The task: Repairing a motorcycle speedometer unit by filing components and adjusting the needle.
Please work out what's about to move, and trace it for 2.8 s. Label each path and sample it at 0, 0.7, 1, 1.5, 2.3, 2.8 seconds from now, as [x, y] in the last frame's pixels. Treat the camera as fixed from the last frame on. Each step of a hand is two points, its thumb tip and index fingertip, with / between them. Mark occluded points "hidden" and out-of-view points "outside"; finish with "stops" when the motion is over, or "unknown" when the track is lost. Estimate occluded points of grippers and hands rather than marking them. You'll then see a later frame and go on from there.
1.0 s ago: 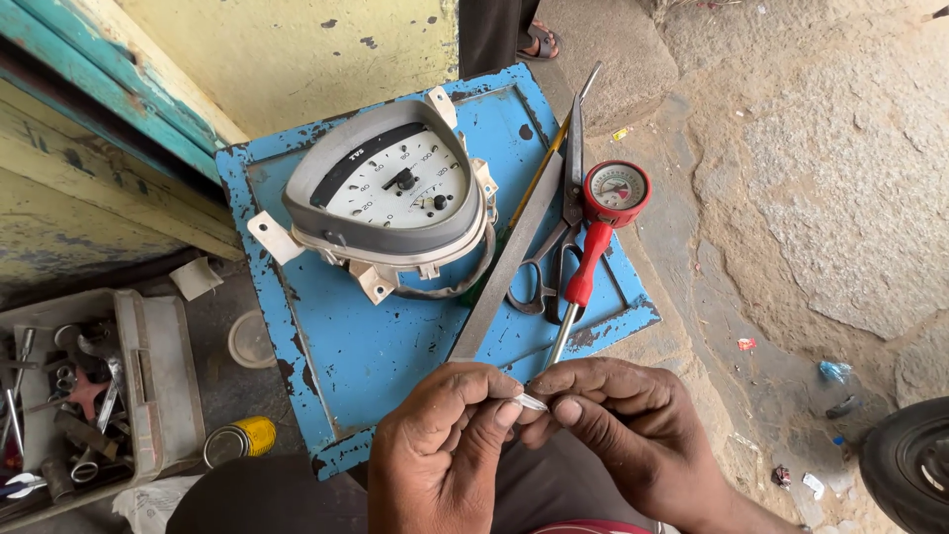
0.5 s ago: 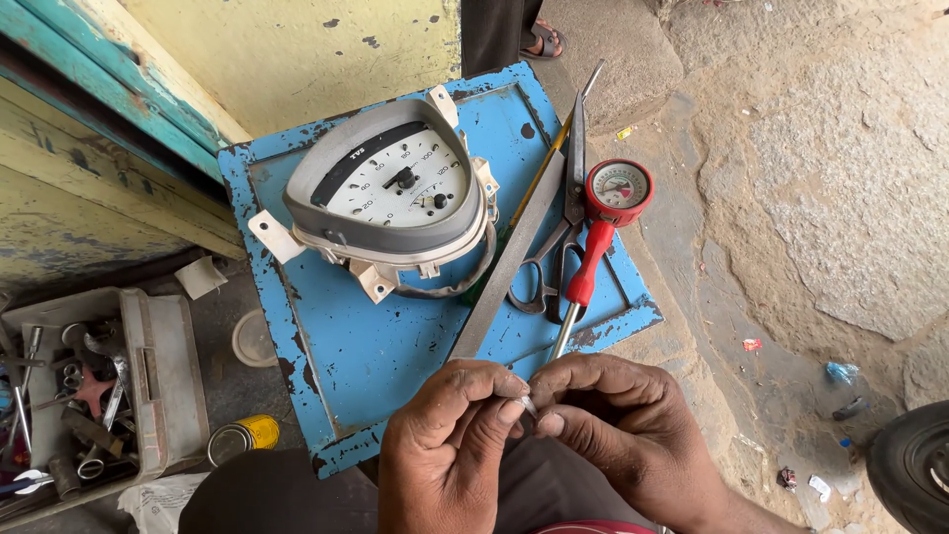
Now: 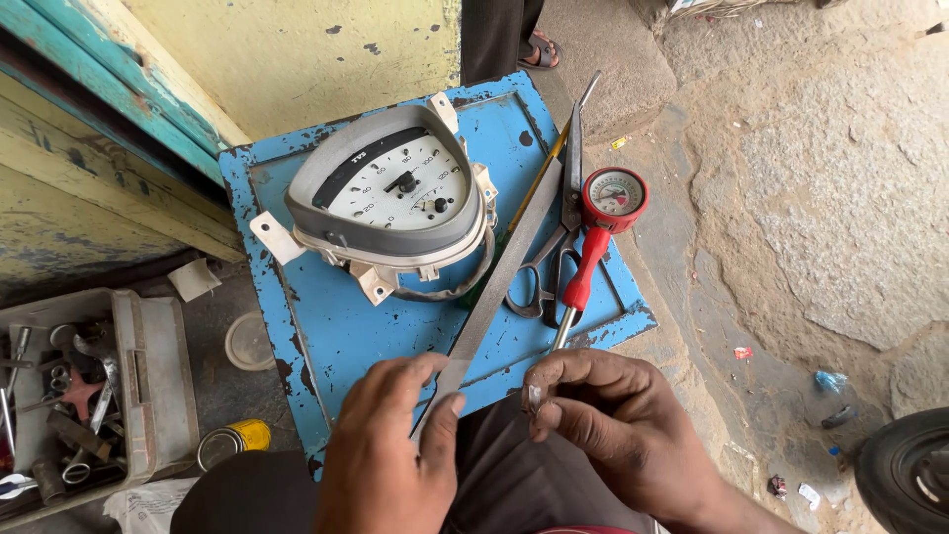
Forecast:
small speedometer needle: [534, 396] [536, 358] hidden hidden hidden [504, 290]
flat metal file: [497, 288] [496, 336] [492, 339] [480, 343] [476, 331] [485, 334]
left hand: [454, 391]/[446, 359] [461, 475]/[448, 404] [466, 471]/[448, 399] [454, 464]/[439, 397] [440, 468]/[433, 400] [452, 444]/[443, 377]
right hand: [546, 413]/[534, 395] [548, 359]/[537, 357] [524, 352]/[489, 331] [525, 326]/[494, 313] [527, 328]/[498, 316] [521, 297]/[502, 283]

